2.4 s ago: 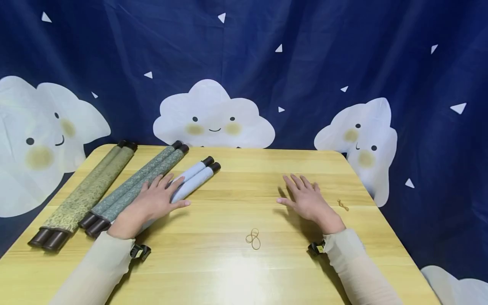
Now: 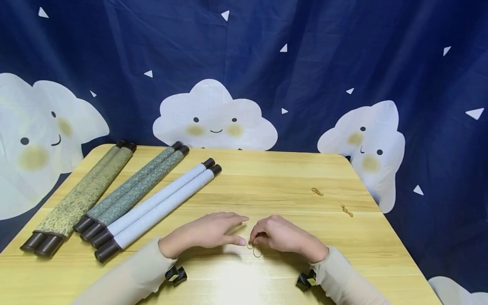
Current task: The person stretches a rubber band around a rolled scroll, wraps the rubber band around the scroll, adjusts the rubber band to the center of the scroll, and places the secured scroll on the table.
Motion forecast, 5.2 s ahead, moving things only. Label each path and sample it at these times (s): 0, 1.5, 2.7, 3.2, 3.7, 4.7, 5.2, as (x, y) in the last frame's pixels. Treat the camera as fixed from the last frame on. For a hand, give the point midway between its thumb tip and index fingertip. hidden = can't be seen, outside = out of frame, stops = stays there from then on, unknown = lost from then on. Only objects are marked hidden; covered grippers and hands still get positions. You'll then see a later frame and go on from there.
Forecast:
tan rubber band: (254, 248) (244, 212) (252, 198) (255, 197) (270, 194) (272, 192) (274, 191)
left hand: (245, 230) (244, 212) (238, 207) (239, 213) (237, 207) (198, 177) (199, 176)
right hand: (251, 242) (251, 209) (266, 190) (272, 182) (266, 190) (272, 187) (274, 186)

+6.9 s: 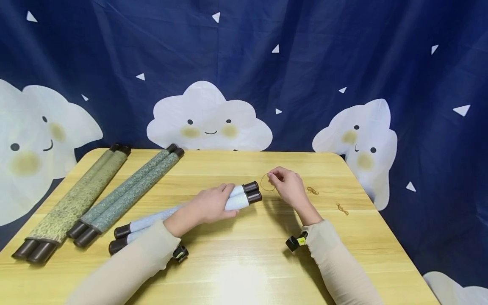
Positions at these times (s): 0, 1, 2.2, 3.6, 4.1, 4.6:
light blue rolled scroll: (191, 214) (196, 210) (193, 206) (203, 216) (201, 215) (193, 201)
tan rubber band: (268, 182) (255, 181) (249, 182) (260, 200) (257, 207) (251, 186)
left hand: (235, 200) (239, 193) (236, 186) (250, 213) (247, 206) (238, 183)
right hand: (267, 175) (258, 179) (247, 201) (248, 185) (241, 195) (243, 212)

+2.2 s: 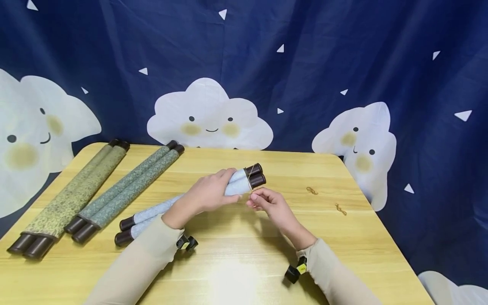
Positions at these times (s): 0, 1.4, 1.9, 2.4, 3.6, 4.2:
light blue rolled scroll: (197, 202) (206, 213) (204, 213) (197, 198) (215, 211) (202, 205)
tan rubber band: (251, 180) (261, 198) (260, 205) (254, 184) (257, 196) (255, 189)
left hand: (238, 184) (251, 211) (248, 204) (240, 181) (256, 211) (245, 189)
right hand: (248, 199) (250, 183) (244, 193) (246, 210) (253, 181) (254, 211)

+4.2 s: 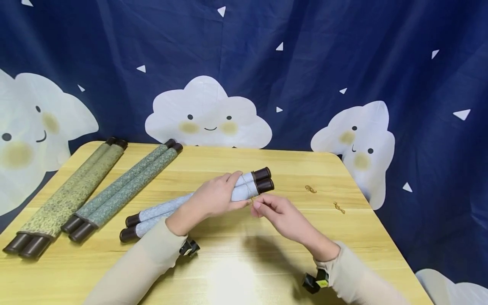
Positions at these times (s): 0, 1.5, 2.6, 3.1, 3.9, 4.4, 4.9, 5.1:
light blue rolled scroll: (201, 203) (194, 207) (189, 203) (197, 206) (206, 207) (204, 205) stops
tan rubber band: (254, 188) (248, 195) (241, 191) (252, 178) (262, 203) (257, 207) (253, 205) (253, 205)
left hand: (244, 188) (242, 190) (237, 174) (244, 181) (255, 204) (253, 210) stops
right hand: (253, 210) (239, 228) (254, 227) (268, 180) (260, 193) (258, 209) (255, 211) (255, 212)

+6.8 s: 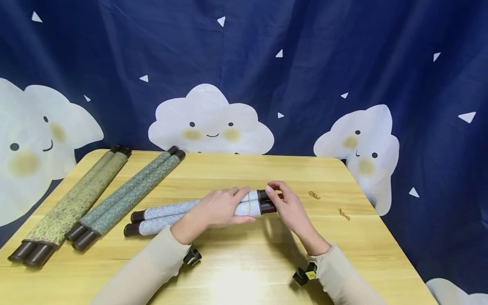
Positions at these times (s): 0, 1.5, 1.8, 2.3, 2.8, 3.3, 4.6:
right hand: (265, 187) (263, 191) (265, 194) (264, 197) (269, 196) (265, 196) (272, 196)

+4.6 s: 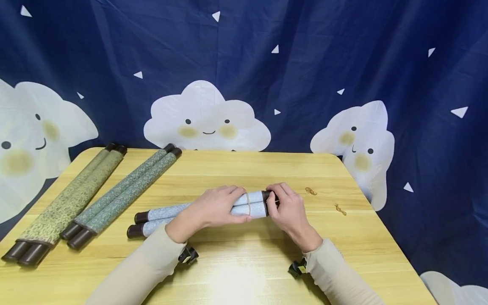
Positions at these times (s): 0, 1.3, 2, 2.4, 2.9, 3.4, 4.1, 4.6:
light blue rolled scroll: (204, 213) (205, 212) (206, 212) (206, 211) (210, 209) (211, 208) stops

